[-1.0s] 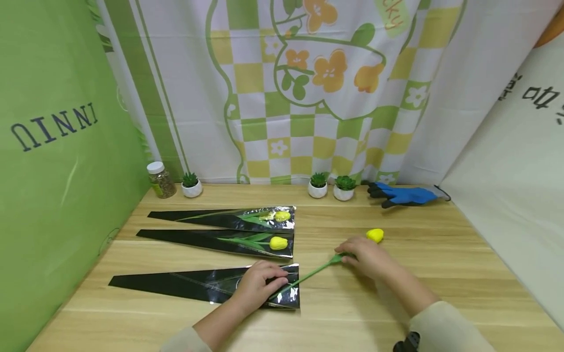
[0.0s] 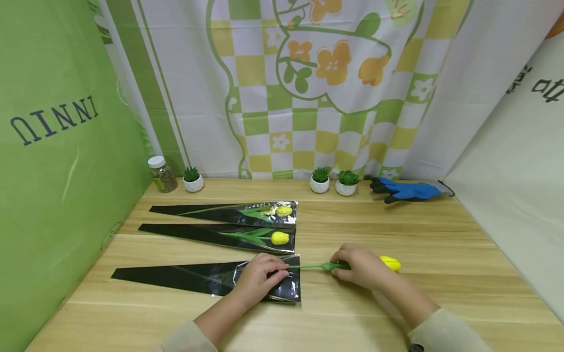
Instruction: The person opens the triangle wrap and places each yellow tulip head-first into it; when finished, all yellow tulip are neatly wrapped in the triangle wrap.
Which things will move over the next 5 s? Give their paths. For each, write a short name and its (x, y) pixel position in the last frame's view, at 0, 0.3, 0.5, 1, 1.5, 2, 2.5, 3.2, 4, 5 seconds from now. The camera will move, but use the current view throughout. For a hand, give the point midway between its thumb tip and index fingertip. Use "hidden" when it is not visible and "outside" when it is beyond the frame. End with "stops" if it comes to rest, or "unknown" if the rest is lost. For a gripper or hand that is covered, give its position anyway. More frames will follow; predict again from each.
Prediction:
yellow tulip with green stem: (332, 266) (323, 273) (315, 275) (305, 277) (310, 278) (310, 278) (309, 278) (295, 278) (284, 278) (288, 277)
right hand: (335, 267) (324, 274) (317, 275) (306, 277) (328, 267) (360, 266) (358, 274) (336, 274) (310, 275) (298, 276)

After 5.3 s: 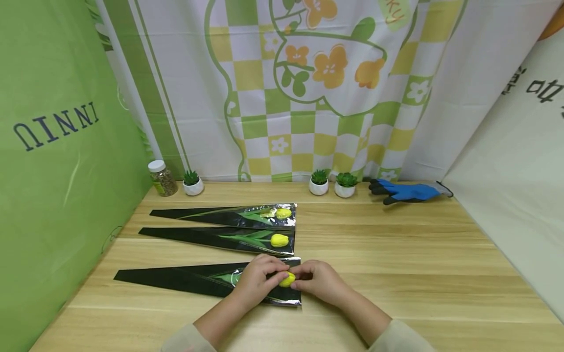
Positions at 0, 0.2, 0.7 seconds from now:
right hand: (293, 278) (293, 278) (324, 261)

